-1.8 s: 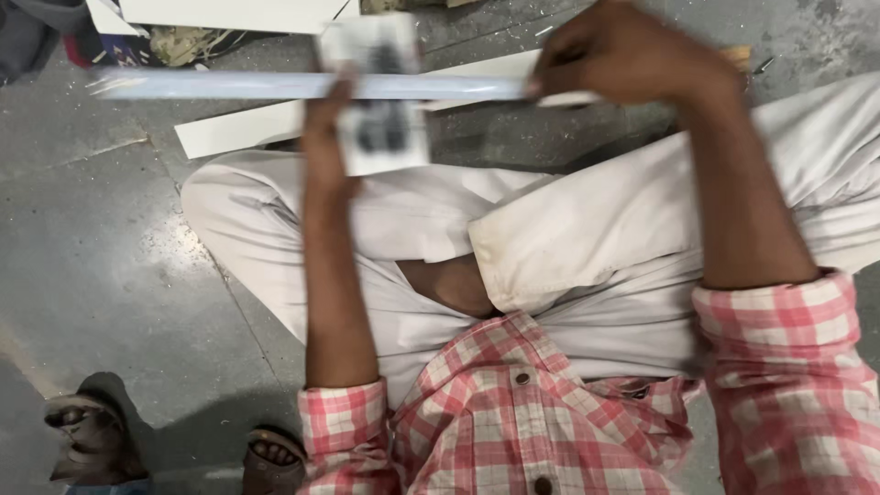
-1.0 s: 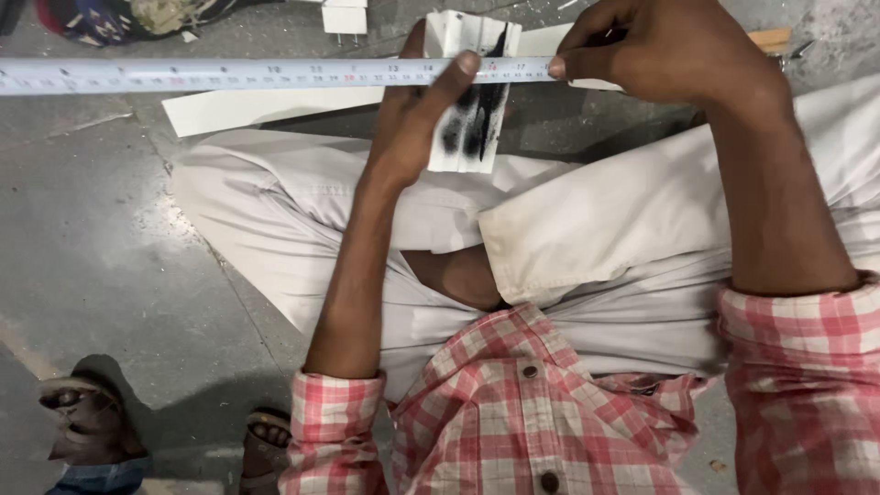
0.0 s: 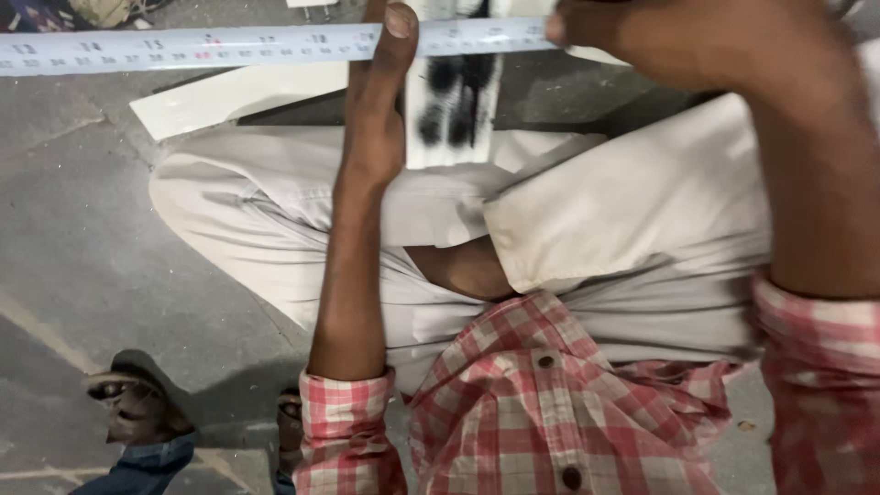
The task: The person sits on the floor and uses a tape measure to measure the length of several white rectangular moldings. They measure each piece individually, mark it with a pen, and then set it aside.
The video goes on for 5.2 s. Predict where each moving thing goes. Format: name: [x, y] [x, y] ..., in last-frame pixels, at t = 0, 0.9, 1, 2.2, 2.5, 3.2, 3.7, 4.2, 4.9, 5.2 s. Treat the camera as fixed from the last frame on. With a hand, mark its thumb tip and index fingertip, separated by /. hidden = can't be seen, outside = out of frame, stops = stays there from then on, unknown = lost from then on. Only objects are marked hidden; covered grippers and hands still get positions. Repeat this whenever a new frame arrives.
blue tape measure: [523, 34] [575, 99] [578, 106] [553, 131] [549, 129] [547, 117] [539, 107] [534, 111] [534, 122] [537, 130]
short white profile with black stains: [454, 83] [469, 33] [472, 30] [485, 34] [489, 36] [500, 22] [493, 8] [502, 22] [501, 13] [507, 15]
left hand: [393, 31]/[407, 12] [374, 18]/outside [377, 22]/outside [417, 19]/[463, 5] [443, 39]/[459, 1] [494, 81]/outside [490, 67]/outside [455, 47]/outside [433, 22]/outside [426, 39]/outside
right hand: [552, 18]/[582, 14] [591, 88]/[596, 88] [603, 97]/[608, 100] [580, 125]/[588, 114] [575, 120]/[582, 107] [566, 102]/[572, 86] [558, 92]/[569, 86] [557, 96]/[565, 89] [565, 107]/[575, 94] [571, 112]/[591, 99]

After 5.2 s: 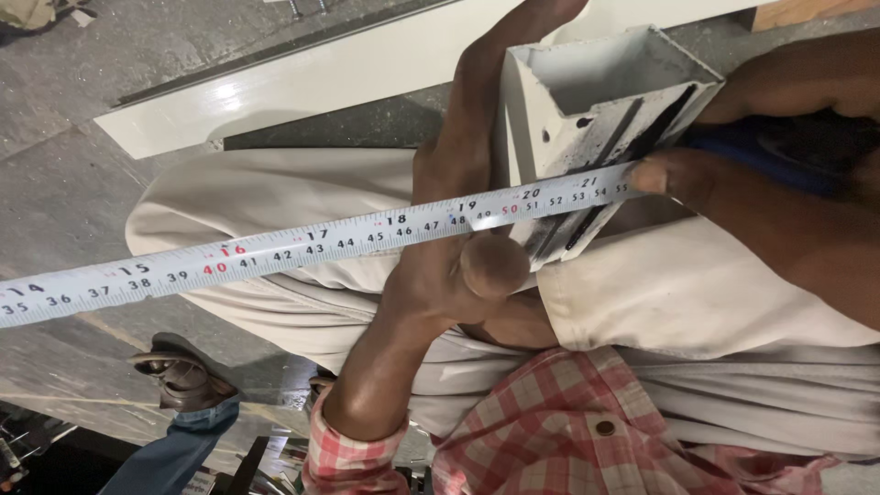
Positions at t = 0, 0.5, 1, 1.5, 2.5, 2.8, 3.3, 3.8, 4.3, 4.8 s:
blue tape measure: [605, 186] [609, 183] [623, 190] [621, 196] [636, 175] [672, 176] [621, 194] [591, 168] [562, 172] [479, 172]
short white profile with black stains: [605, 135] [604, 130] [621, 114] [625, 118] [546, 137] [541, 152] [543, 157] [510, 169] [491, 157] [456, 157]
left hand: [481, 262]/[531, 10] [494, 247]/[526, 6] [566, 192]/[548, 25] [565, 187]/[552, 49] [487, 195]/[490, 54] [483, 199]/[475, 64] [485, 228]/[482, 66] [473, 195]/[468, 59] [454, 151]/[394, 40] [427, 155]/[364, 29]
right hand: [658, 170]/[690, 148] [657, 164]/[695, 130] [681, 161]/[697, 147] [688, 166]/[722, 120] [679, 153]/[662, 135] [706, 138]/[664, 146] [665, 168]/[650, 169] [635, 137]/[651, 119] [559, 115]/[548, 64] [491, 163]/[485, 39]

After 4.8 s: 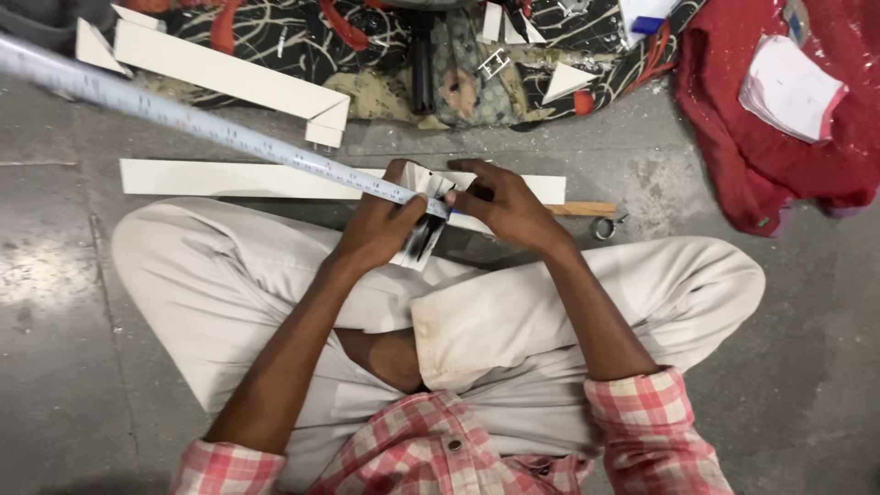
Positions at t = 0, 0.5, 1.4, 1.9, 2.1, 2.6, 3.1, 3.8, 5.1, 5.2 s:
blue tape measure: [443, 209] [461, 198] [463, 185] [469, 182] [478, 179] [528, 146] stops
short white profile with black stains: [425, 214] [432, 223] [431, 226] [431, 226] [432, 225] [433, 220] [340, 170] [261, 165] [385, 165] [389, 167]
long white molding: [344, 183] [344, 183] [344, 183] [344, 183] [344, 183] [344, 183] [344, 183] [411, 140] [373, 186] [371, 188]
left hand: [422, 199]/[403, 160] [440, 201]/[412, 174] [453, 207]/[415, 166] [453, 206]/[413, 164] [448, 213]/[413, 177] [444, 213]/[401, 174] [318, 137]/[314, 120] [166, 189]/[190, 152] [363, 211]/[349, 180] [367, 208]/[366, 191]
right hand: [452, 200]/[451, 171] [460, 199]/[465, 174] [474, 190]/[487, 181] [476, 182]/[491, 178] [478, 181]/[492, 176] [496, 146]/[518, 145] [453, 213]/[448, 165] [502, 188]/[498, 143] [448, 219]/[436, 172] [455, 218]/[440, 170]

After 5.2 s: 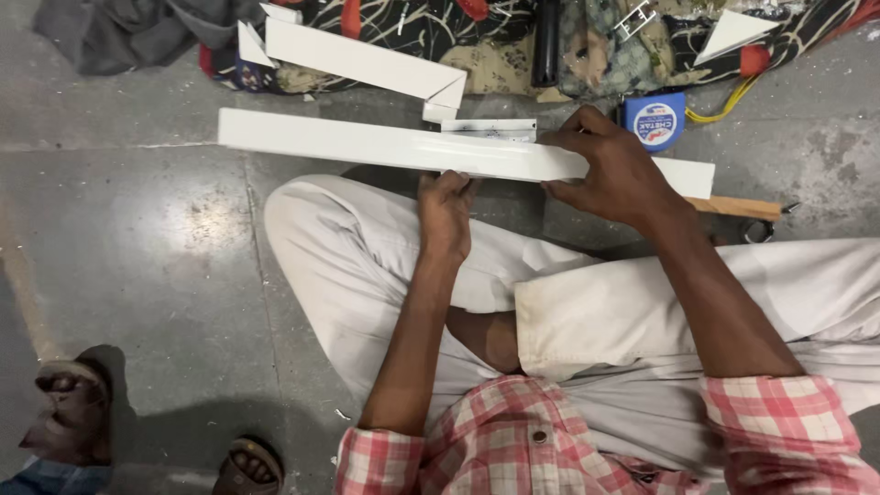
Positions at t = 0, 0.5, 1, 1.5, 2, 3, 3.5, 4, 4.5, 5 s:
short white profile with black stains: [490, 132] [517, 152] stops
long white molding: [467, 154] [478, 163] [493, 169] [491, 172] [484, 172] [408, 147] [473, 168] stops
white molding with mitered corner pieces: [357, 60] [357, 60] [357, 60] [357, 60] [357, 60] [378, 62] [389, 62] [520, 115] [550, 120] [528, 127]
left hand: [461, 174]/[462, 157] [468, 210]/[475, 177] [471, 167]/[481, 137] [473, 160]/[485, 130] [469, 159]/[488, 137] [456, 180]/[465, 144] [426, 146]/[394, 116] [417, 108]/[426, 96] [456, 102]/[448, 78] [456, 115]/[427, 77]
right hand: [553, 189]/[543, 137] [557, 187]/[548, 136] [538, 189]/[519, 139] [537, 193]/[536, 146] [537, 193]/[543, 147] unknown

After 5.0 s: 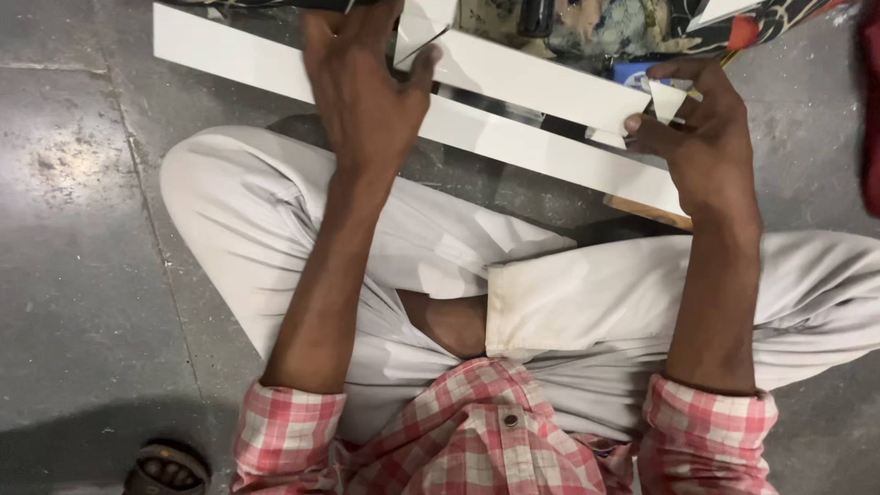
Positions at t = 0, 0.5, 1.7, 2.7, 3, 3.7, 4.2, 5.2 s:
long white molding: [440, 120] [440, 120] [440, 120] [463, 127] [455, 134] [468, 141] [469, 130] [466, 132]
white molding with mitered corner pieces: [536, 83] [526, 91] [552, 77] [557, 85] [547, 104] [546, 92] [573, 64] [573, 64]
left hand: [434, 55]/outside [432, 80]/outside [431, 114]/[505, 30] [415, 149]/[449, 118] [411, 154]/[439, 131] [429, 149]/[481, 115] [447, 145]/[477, 102] [462, 150]/[483, 106]
right hand: [628, 124]/[652, 74] [614, 117]/[626, 82] [584, 144]/[607, 75] [600, 129]/[620, 65] [583, 147]/[601, 92] [586, 151]/[601, 119] [531, 175]/[543, 125] [529, 178]/[545, 128]

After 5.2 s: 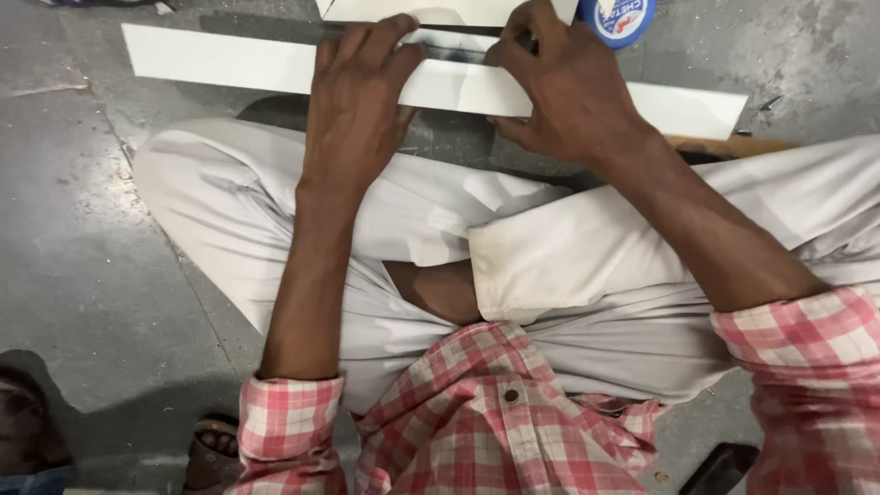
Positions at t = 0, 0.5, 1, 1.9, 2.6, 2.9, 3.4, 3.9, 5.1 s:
short white profile with black stains: [454, 47] [454, 47] [454, 47] [454, 47] [454, 47] [454, 47] [454, 47] [454, 47] [483, 58]
long white molding: [437, 85] [434, 85] [438, 95] [430, 83] [438, 83] [447, 90] [446, 75] outside outside
white triangular offcut: hidden hidden hidden [453, 4] [459, 2] [474, 36] outside outside outside
left hand: [417, 105]/[421, 50] [414, 111]/[434, 48] [412, 114]/[429, 52] [401, 76]/[427, 27] [413, 102]/[423, 41] [429, 119]/[427, 52] [428, 111]/[425, 46] [345, 35]/outside [455, 93]/[483, 9]
right hand: [500, 120]/[500, 59] [598, 30]/outside outside [488, 60]/[489, 16] [497, 67]/[500, 5] [502, 76]/[512, 41] outside outside outside

